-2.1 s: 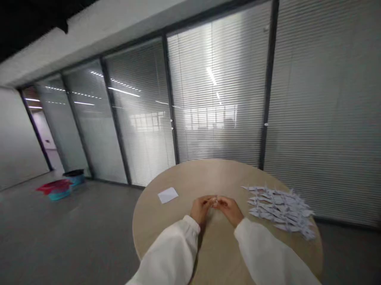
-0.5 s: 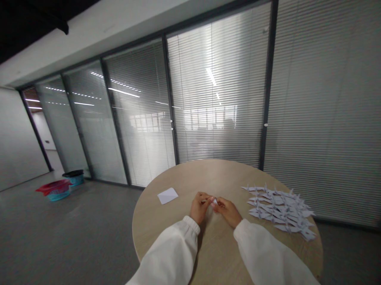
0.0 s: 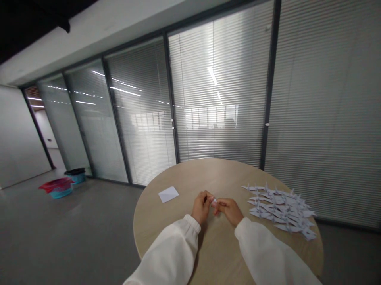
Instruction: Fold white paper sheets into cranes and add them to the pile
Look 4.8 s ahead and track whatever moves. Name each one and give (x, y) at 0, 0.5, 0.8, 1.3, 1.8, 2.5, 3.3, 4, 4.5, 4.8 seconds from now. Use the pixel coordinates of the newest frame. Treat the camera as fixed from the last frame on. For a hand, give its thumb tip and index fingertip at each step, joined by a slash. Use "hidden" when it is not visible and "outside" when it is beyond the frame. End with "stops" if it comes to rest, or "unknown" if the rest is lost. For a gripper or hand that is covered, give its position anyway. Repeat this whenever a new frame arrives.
left hand: (213, 197)/(214, 201) (216, 200)/(218, 193) (216, 200)/(218, 194) (215, 199)/(216, 194) (214, 198)/(215, 194) (214, 198)/(215, 199) (218, 203)/(215, 200) (217, 205)/(214, 201) (220, 205)/(221, 211) (221, 205)/(222, 211)
right hand: (215, 203)/(215, 211) (220, 197)/(217, 205) (221, 197)/(219, 205) (220, 196)/(215, 202) (218, 198)/(216, 195) (217, 198)/(216, 198) (218, 198)/(216, 198) (217, 201)/(216, 198) (218, 199)/(217, 202) (218, 198)/(218, 202)

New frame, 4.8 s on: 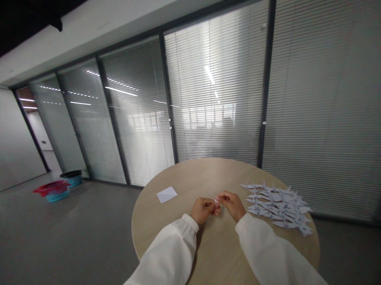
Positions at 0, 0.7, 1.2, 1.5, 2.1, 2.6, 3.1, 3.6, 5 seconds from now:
white paper crane: (217, 202) (218, 200) (218, 197) (219, 198) (218, 199) (216, 197) (217, 196) (217, 196) (214, 192)
left hand: (220, 204)/(222, 210) (220, 204)/(222, 206) (220, 205)/(220, 202) (220, 206)/(220, 203) (220, 206)/(221, 203) (216, 200)/(218, 202) (216, 200)/(218, 203) (216, 199)/(218, 201) (207, 193)/(210, 196)
right hand: (217, 197)/(217, 201) (219, 194)/(217, 197) (221, 193)/(220, 192) (220, 194)/(219, 195) (220, 194)/(217, 197) (219, 195)/(214, 198) (221, 192)/(216, 196) (223, 191)/(217, 195) (222, 191)/(220, 195)

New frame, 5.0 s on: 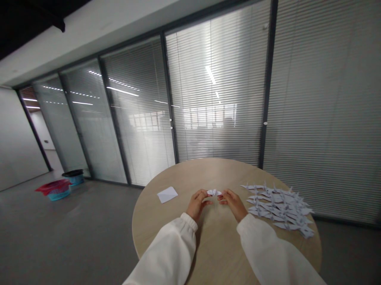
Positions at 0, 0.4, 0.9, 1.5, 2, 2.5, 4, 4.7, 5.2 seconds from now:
white paper crane: (214, 192) (215, 199) (212, 201) (215, 201) (215, 200) (216, 197) stops
left hand: (207, 193)/(210, 196) (212, 199)/(214, 201) (212, 201)/(214, 205) (214, 200)/(214, 205) (214, 198)/(214, 204) (213, 196)/(213, 202) (211, 199)/(211, 204) (210, 199)/(210, 207) (209, 195)/(215, 206)
right hand: (222, 191)/(220, 195) (217, 197)/(218, 202) (216, 200)/(216, 205) (216, 200)/(217, 206) (217, 198)/(219, 205) (221, 197)/(220, 201) (225, 199)/(223, 203) (226, 197)/(226, 204) (225, 192)/(224, 201)

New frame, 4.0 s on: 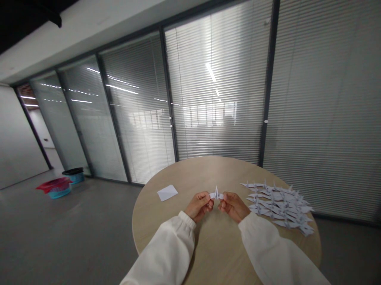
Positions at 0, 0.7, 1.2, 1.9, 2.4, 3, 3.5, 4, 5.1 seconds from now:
white paper crane: (217, 195) (217, 196) (217, 195) (215, 204) (213, 201) stops
right hand: (224, 197)/(223, 201) (225, 195)/(226, 202) (225, 190)/(223, 199) (219, 194)/(217, 200) (218, 197)/(215, 194) (218, 199)/(216, 196) (219, 199)/(217, 199) (217, 199)/(216, 200) (216, 199)/(215, 201)

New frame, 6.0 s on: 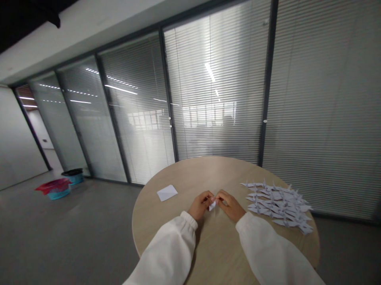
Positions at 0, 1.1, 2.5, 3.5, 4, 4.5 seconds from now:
white paper crane: (213, 205) (213, 205) (215, 195) (244, 184) (245, 188) hidden
left hand: (215, 197)/(215, 202) (215, 199)/(214, 198) (212, 197)/(211, 196) (207, 194)/(205, 189) stops
right hand: (217, 200)/(216, 205) (216, 200)/(216, 205) (222, 194)/(220, 197) (249, 181)/(249, 183) (250, 183)/(250, 183) unknown

